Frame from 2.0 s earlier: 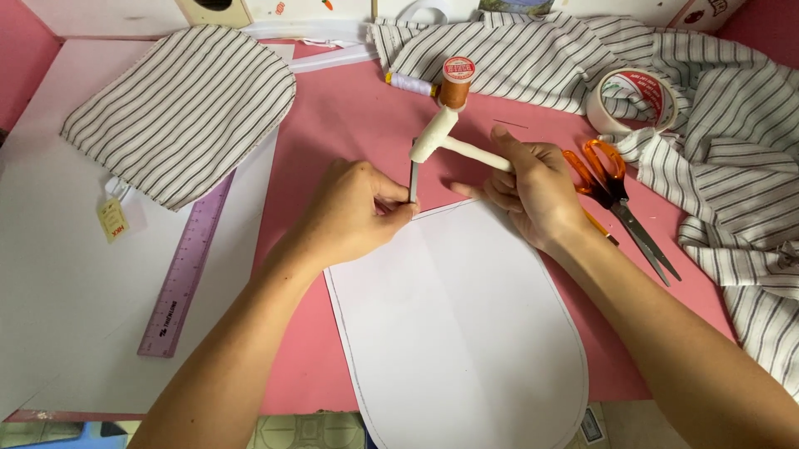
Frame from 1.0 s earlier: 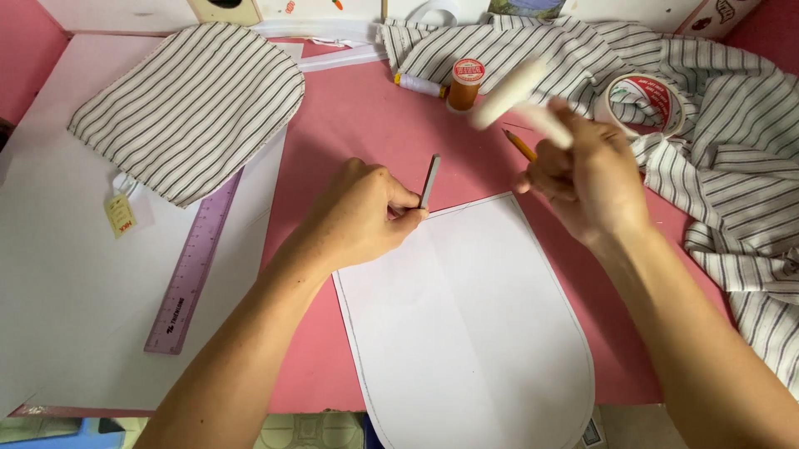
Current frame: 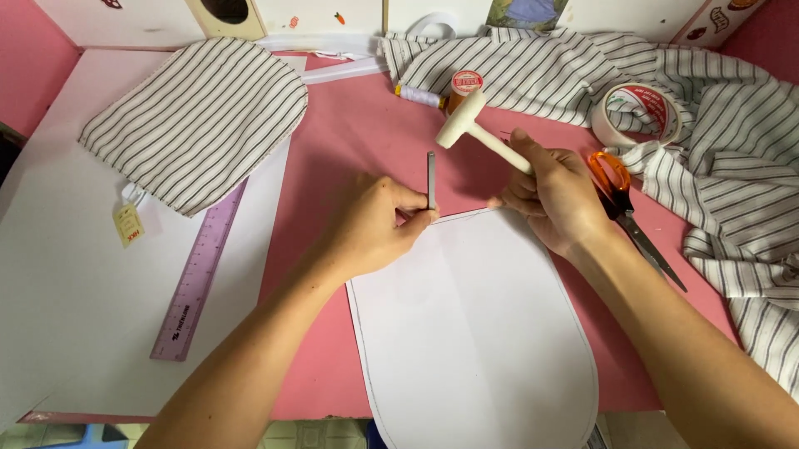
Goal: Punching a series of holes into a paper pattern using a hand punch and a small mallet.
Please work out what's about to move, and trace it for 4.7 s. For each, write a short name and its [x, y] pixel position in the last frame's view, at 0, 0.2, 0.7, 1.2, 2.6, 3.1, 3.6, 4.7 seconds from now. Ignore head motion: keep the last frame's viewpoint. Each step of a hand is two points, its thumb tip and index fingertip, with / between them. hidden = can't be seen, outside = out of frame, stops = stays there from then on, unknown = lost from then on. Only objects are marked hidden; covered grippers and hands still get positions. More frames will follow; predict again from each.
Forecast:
small white mallet: [478, 131] [456, 155] [456, 152] [467, 144] [463, 145] [468, 140] [617, 68] [464, 146]
left hand: [422, 215]/[425, 229] [422, 212]/[419, 230] [417, 214]/[409, 234] [422, 217]/[422, 227] [413, 216]/[419, 225] [419, 220]/[427, 224] [424, 220]/[380, 229] [413, 219]/[414, 231]
right hand: [513, 126]/[536, 185] [501, 138]/[524, 197] [501, 136]/[522, 197] [507, 129]/[527, 191] [501, 137]/[533, 193] [500, 135]/[526, 192] [592, 82]/[601, 146] [500, 136]/[523, 195]

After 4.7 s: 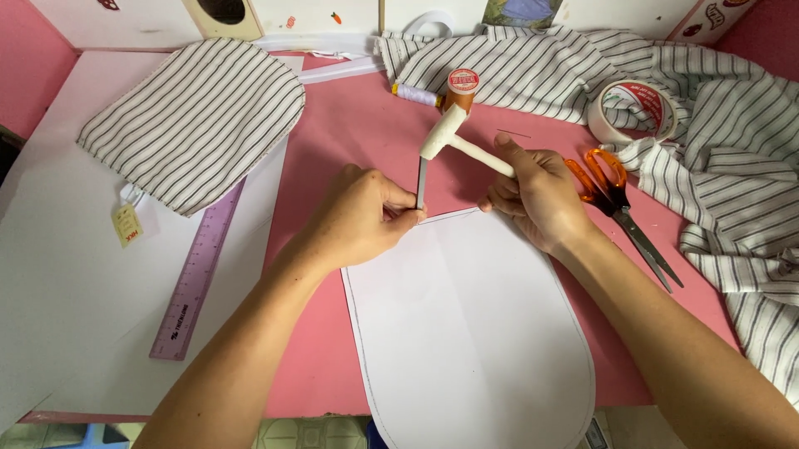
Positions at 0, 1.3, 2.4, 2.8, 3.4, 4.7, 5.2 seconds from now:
small white mallet: [461, 143] [449, 149] [483, 133] [469, 132] [456, 134] [476, 154] [466, 140]
right hand: [496, 133]/[519, 192] [497, 137]/[516, 195] [545, 110]/[558, 180] [510, 127]/[524, 188] [507, 124]/[519, 188] [525, 121]/[546, 187] [494, 136]/[521, 189]

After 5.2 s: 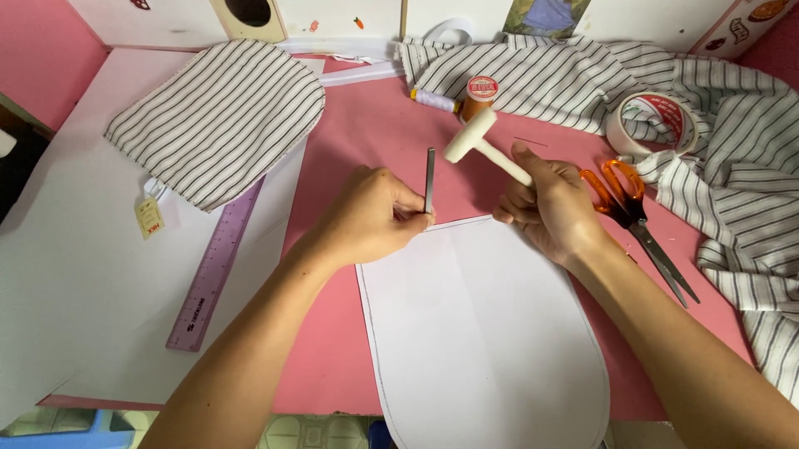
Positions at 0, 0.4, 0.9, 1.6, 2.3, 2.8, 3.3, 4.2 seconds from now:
small white mallet: [484, 147] [481, 149] [481, 147] [559, 89] [491, 164] [472, 153] [475, 157] [491, 160]
metal hand punch: [429, 183] [432, 188] [434, 191] [439, 198] [437, 203] [428, 186] [431, 193] [437, 202]
right hand: [512, 144]/[538, 197] [511, 144]/[535, 200] [511, 143]/[534, 199] [558, 116]/[575, 175] [549, 127]/[576, 194] [515, 142]/[530, 199] [518, 143]/[534, 203] [550, 121]/[576, 186]

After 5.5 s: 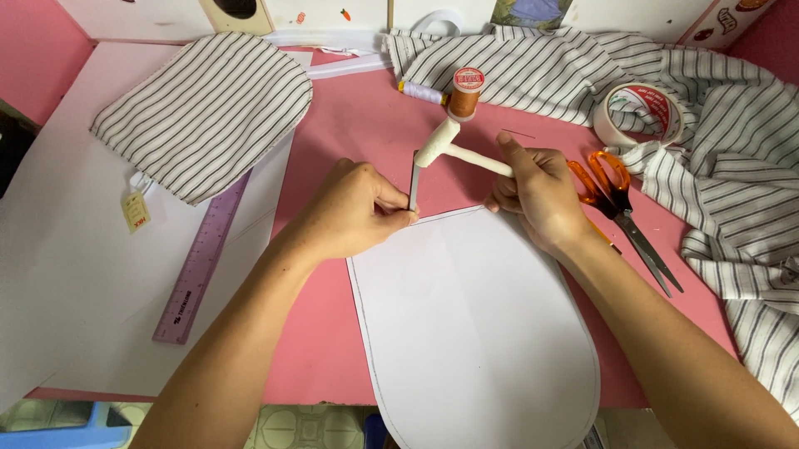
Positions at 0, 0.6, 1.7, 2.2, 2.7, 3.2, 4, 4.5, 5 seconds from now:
small white mallet: [456, 151] [454, 149] [518, 108] [460, 175] [480, 129] [459, 140] [511, 111] [517, 108] [518, 100]
metal hand punch: [413, 185] [413, 183] [419, 190] [418, 195] [408, 194] [356, 137] [375, 186] stops
left hand: [401, 218]/[410, 215] [405, 217]/[414, 215] [399, 214]/[409, 209] [397, 217]/[409, 216] [396, 224]/[412, 216] [391, 167]/[393, 157] [224, 123]/[364, 120] [323, 155]/[262, 222] [391, 319]/[367, 225]
right hand: [501, 134]/[515, 191] [500, 133]/[514, 190] [532, 118]/[541, 177] [519, 128]/[543, 190] [511, 127]/[522, 192] [501, 130]/[517, 191] [549, 117]/[550, 176] [552, 118]/[554, 176] [557, 108]/[555, 166]

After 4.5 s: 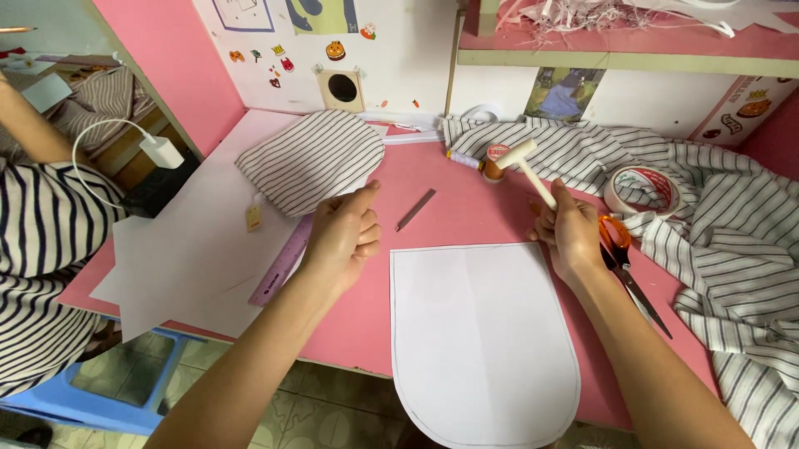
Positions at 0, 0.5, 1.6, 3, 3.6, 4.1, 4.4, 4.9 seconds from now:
small white mallet: [528, 170] [529, 164] [500, 173] [489, 177] [480, 183] stops
metal hand punch: [416, 210] [416, 210] [423, 197] [466, 203] [461, 216] stops
white paper pattern: [483, 339] [488, 341] [486, 321] stops
left hand: [385, 182]/[340, 218] [414, 308]/[406, 241] [421, 208]/[409, 208] [456, 195]/[463, 196] [463, 220]/[471, 217] [458, 223]/[466, 221] stops
right hand: [556, 179]/[554, 221] [559, 172]/[555, 214] [529, 170]/[531, 218] [515, 178]/[509, 232] [523, 182]/[519, 236] stops

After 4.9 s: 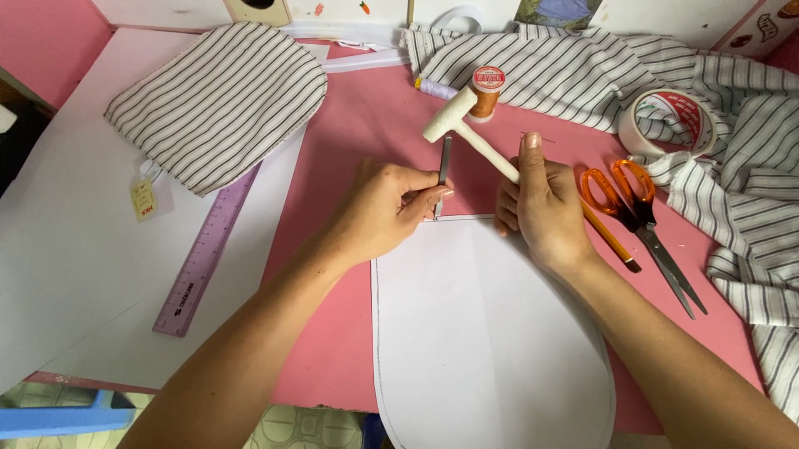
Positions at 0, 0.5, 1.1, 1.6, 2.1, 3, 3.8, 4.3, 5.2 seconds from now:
small white mallet: [469, 135] [470, 133] [566, 104] [558, 106] [493, 131] [560, 108] [491, 130] [491, 127] [515, 128]
left hand: [437, 193]/[449, 195] [442, 198]/[449, 200] [447, 205]/[414, 225] [438, 202]/[443, 209] [437, 199]/[444, 206] [438, 208]/[430, 227] [431, 199]/[438, 203] [430, 203]/[433, 216] [440, 205]/[399, 225]
right hand: [528, 131]/[522, 205] [526, 132]/[523, 205] [594, 107]/[595, 134] [554, 128]/[561, 188] [525, 127]/[539, 194] [579, 99]/[596, 173] [526, 130]/[534, 195] [524, 126]/[535, 196] [578, 103]/[578, 183]

